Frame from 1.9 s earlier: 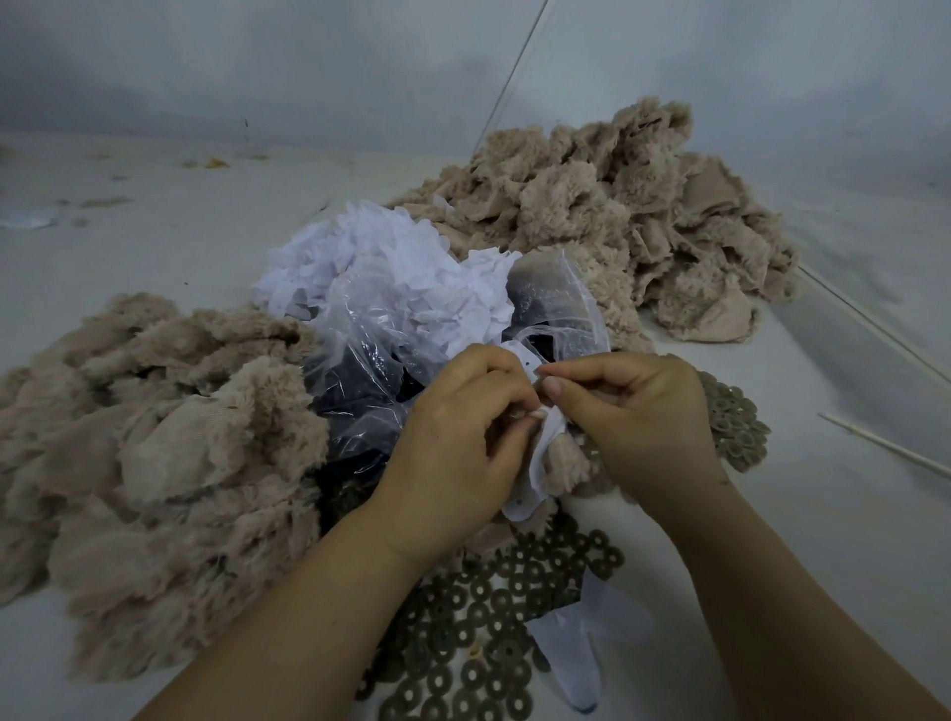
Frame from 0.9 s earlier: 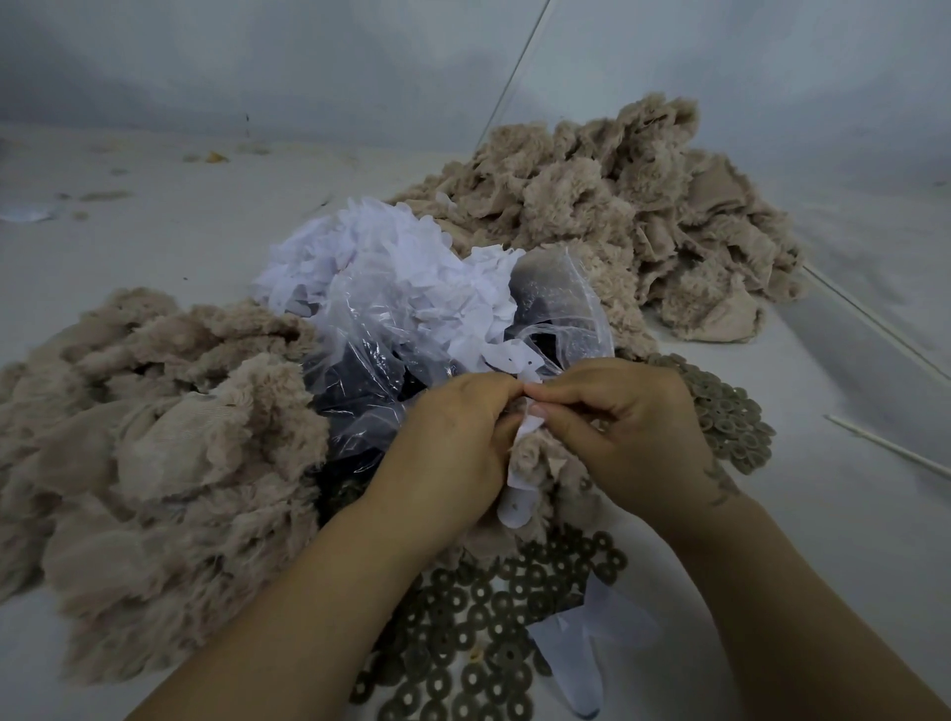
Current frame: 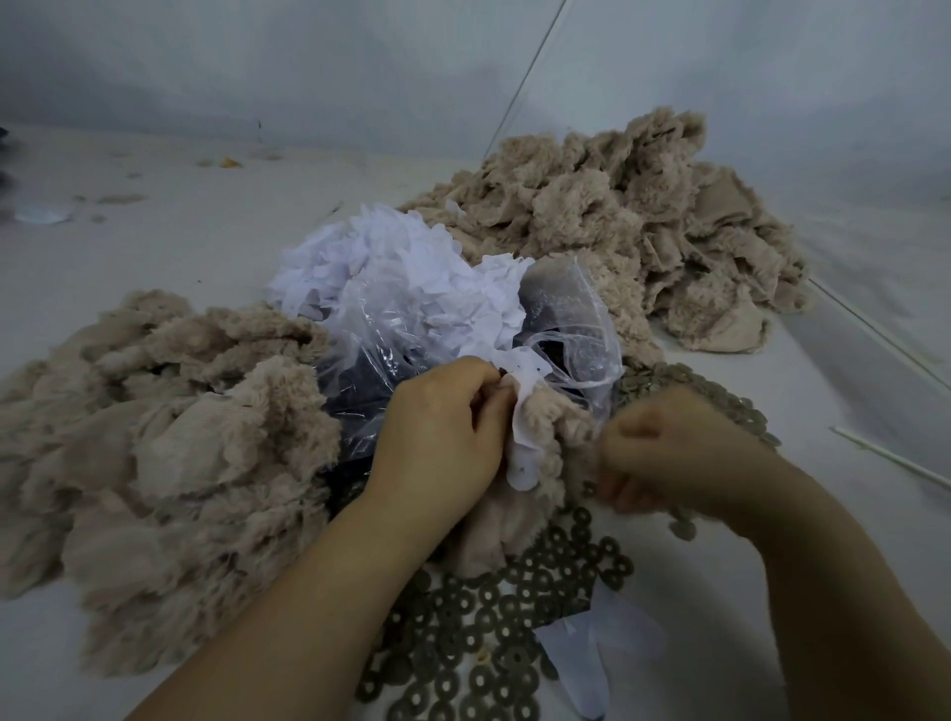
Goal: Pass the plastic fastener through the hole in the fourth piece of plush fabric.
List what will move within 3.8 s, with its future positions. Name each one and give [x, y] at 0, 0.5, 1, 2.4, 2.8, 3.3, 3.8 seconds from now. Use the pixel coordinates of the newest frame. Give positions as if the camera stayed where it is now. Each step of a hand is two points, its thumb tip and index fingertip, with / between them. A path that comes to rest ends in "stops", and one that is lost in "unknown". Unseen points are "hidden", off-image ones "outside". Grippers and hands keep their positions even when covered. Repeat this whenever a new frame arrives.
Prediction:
beige plush fabric piece: [535, 468] [546, 431] [543, 440] [548, 469] [551, 466] [556, 458] [559, 460]
white fabric strip: [523, 409] [585, 372] [594, 372] [548, 375] [547, 381] [549, 372] [550, 371]
olive plastic washer: [542, 384] [547, 373] [548, 363] hidden [528, 374] stops
left hand: [505, 377]/[498, 401] [524, 377]/[511, 393] [524, 379]/[532, 391] [535, 399]/[545, 406] [532, 407]/[532, 417] [530, 399]/[524, 395] [533, 400]/[535, 406]
right hand: [592, 451]/[600, 476] [558, 383]/[524, 400] [557, 387]/[511, 386] [547, 419]/[510, 410] [558, 386]/[521, 390] [547, 392]/[523, 389] [553, 391]/[518, 397]

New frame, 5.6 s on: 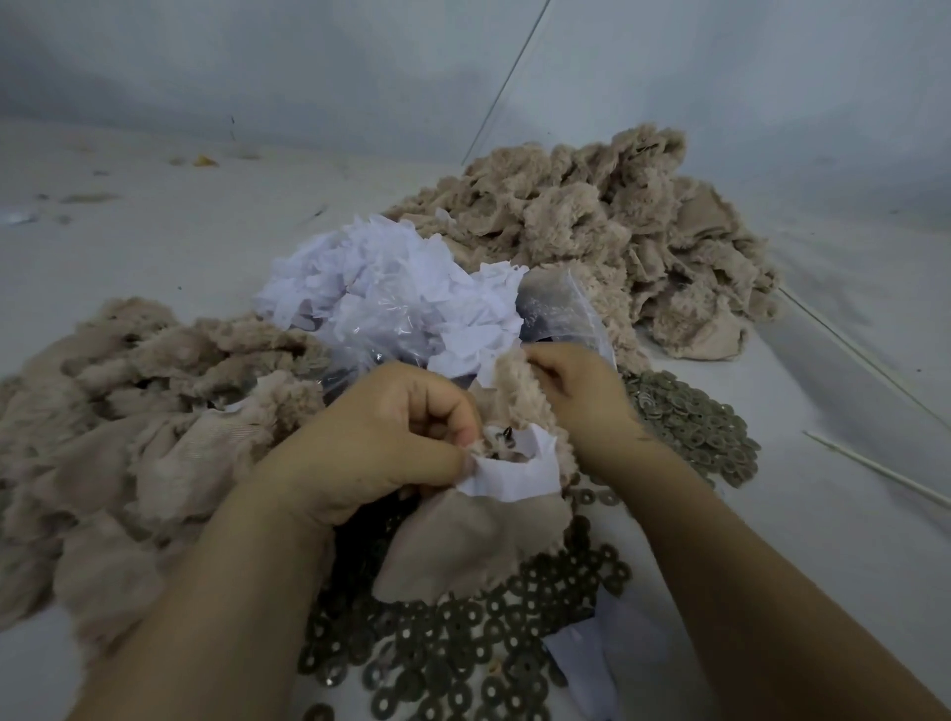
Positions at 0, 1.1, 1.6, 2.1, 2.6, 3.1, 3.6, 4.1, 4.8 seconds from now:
beige plush fabric piece: [483, 513] [556, 487] [550, 473] [553, 469] [550, 482] [546, 474] [547, 474] [544, 474] [533, 476]
white fabric strip: [513, 473] [544, 395] [542, 392] [538, 389] [548, 389] [554, 387] [558, 383] [558, 384] [549, 390]
left hand: [474, 472]/[473, 468] [520, 416]/[511, 425] [527, 413]/[526, 419] [526, 417]/[522, 421] [521, 421]/[528, 424] [536, 416]/[524, 423] [530, 416]/[531, 413] [512, 397]/[527, 402] [515, 397]/[524, 408]
right hand: [533, 362]/[513, 363] [528, 437]/[499, 436] [539, 425]/[541, 414] [562, 394]/[535, 401] [528, 399]/[499, 416] [535, 399]/[515, 409] [536, 402]/[513, 403] [540, 406]/[518, 399] [524, 416]/[521, 398]

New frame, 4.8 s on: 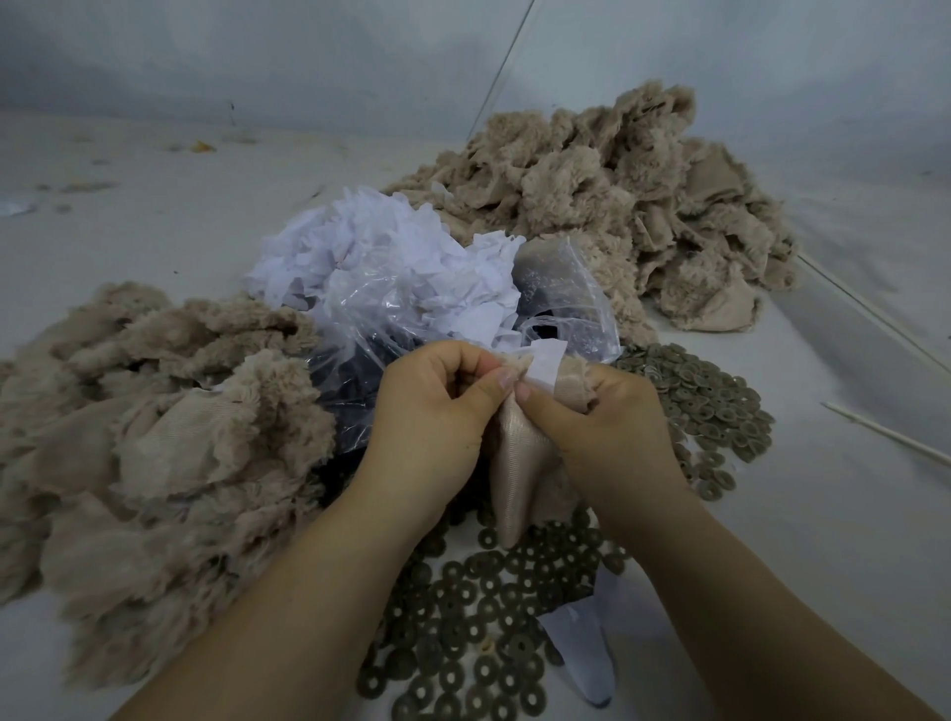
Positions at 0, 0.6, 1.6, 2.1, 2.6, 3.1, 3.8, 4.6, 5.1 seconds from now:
beige plush fabric piece: [528, 450] [531, 449] [530, 447] [533, 443] [531, 448] [544, 448] [547, 432] [543, 450] [543, 445]
white fabric strip: [544, 361] [554, 357] [551, 356] [558, 351] [554, 355] [564, 353] [539, 357] [532, 354] [534, 362]
left hand: [508, 370]/[516, 380] [524, 380]/[518, 369] [512, 400]/[505, 374] [510, 378]/[511, 370] [506, 392]/[507, 385] [522, 389]/[541, 374] [498, 398]/[513, 381] [509, 375]/[526, 357] [497, 376]/[526, 361]
right hand: [518, 389]/[515, 370] [530, 382]/[523, 362] [528, 386]/[510, 370] [527, 381]/[523, 362] [525, 385]/[518, 370] [538, 380]/[525, 374] [553, 390]/[506, 381] [529, 390]/[503, 379] [529, 386]/[519, 381]

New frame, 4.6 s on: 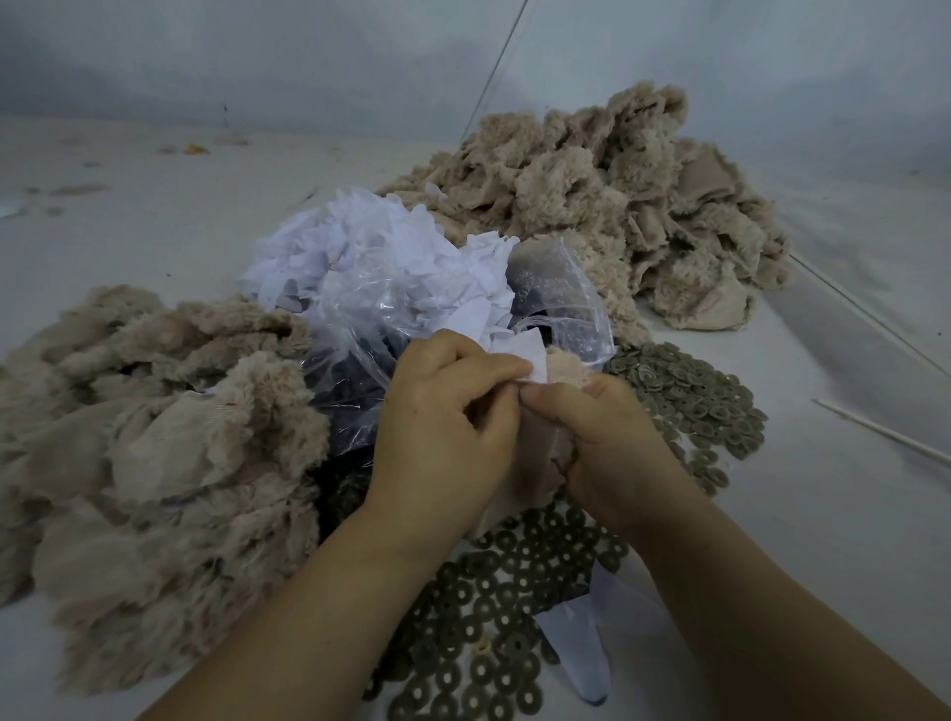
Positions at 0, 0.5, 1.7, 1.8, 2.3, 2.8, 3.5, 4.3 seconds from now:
beige plush fabric piece: [538, 449] [537, 445] [541, 450] [542, 450] [538, 449] [535, 445] [537, 447] [521, 432]
white fabric strip: [526, 354] [528, 362] [533, 361] [533, 361] [531, 359] [540, 354] [535, 358] [503, 358]
black plastic fastener: hidden hidden hidden hidden hidden hidden [515, 388] [498, 378]
left hand: [503, 375]/[520, 356] [491, 376]/[520, 361] [504, 376]/[519, 370] [504, 378]/[520, 372] [524, 391]/[528, 387] [522, 368]/[514, 390] [498, 376]/[495, 401] [485, 361]/[484, 400]
right hand: [523, 389]/[498, 379] [523, 386]/[513, 380] [521, 385]/[517, 383] [521, 384]/[516, 382] [527, 364]/[518, 394] [529, 368]/[519, 382] [528, 374]/[524, 388] [561, 495]/[572, 485]

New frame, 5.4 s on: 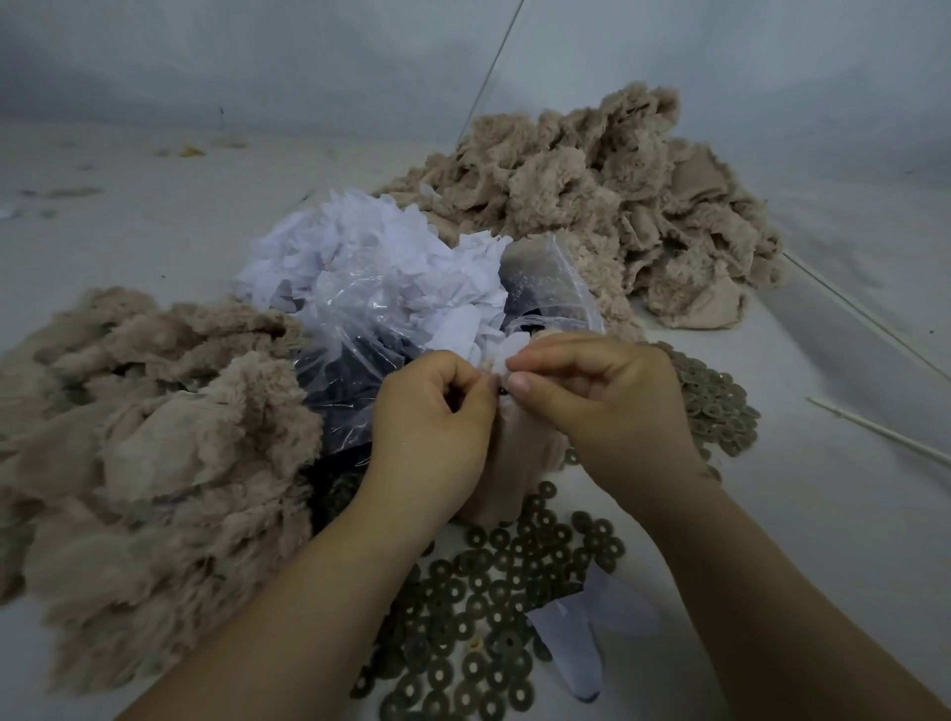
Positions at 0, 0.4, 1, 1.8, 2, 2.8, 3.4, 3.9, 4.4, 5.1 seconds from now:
white fabric strip: [508, 351] [505, 350] [501, 348] [503, 351] [503, 352] [501, 349] [486, 351] [491, 353] [482, 344] [488, 343]
left hand: [494, 371]/[490, 403] [491, 369]/[484, 405] [492, 378]/[481, 410] [496, 372]/[488, 407] [498, 375]/[490, 408] [492, 365]/[511, 401] [494, 367]/[510, 387] [506, 376]/[512, 391] [508, 373]/[500, 386] [494, 369]/[487, 370]
right hand: [511, 385]/[511, 363] [503, 381]/[504, 358] [507, 381]/[502, 360] [517, 386]/[510, 364] [519, 381]/[511, 361] [508, 388]/[506, 361] [510, 383]/[495, 356] [512, 386]/[494, 366] [517, 379]/[494, 347] [506, 374]/[506, 360]

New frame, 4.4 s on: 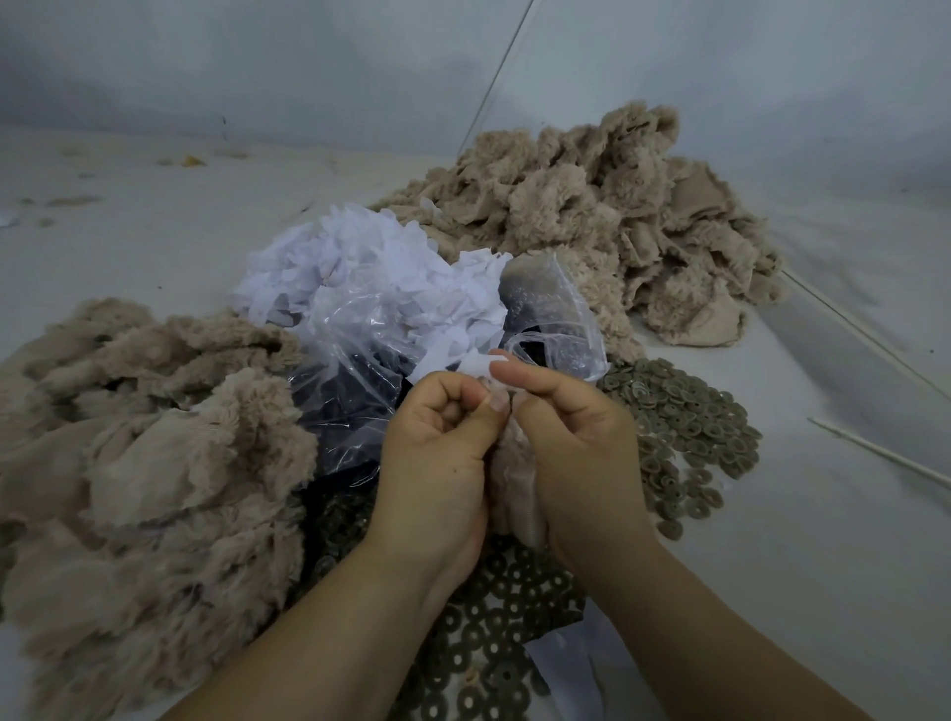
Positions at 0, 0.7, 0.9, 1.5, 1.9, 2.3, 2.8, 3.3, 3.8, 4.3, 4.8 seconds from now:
left hand: [507, 394]/[499, 408] [493, 389]/[486, 391] [493, 387]/[499, 378] [502, 394]/[487, 401] [503, 393]/[505, 396] [500, 393]/[502, 393] [490, 399]/[495, 398] [496, 405]/[498, 408] [509, 391]/[489, 387] [492, 390]/[498, 427] [492, 389]/[488, 429]
right hand: [516, 399]/[493, 367] [506, 394]/[506, 380] [509, 398]/[508, 376] [510, 393]/[506, 375] [517, 390]/[514, 370] [515, 390]/[511, 373] [511, 393]/[498, 378] [508, 398]/[494, 380] [517, 387]/[501, 387] [514, 394]/[492, 405] [514, 394]/[489, 398]

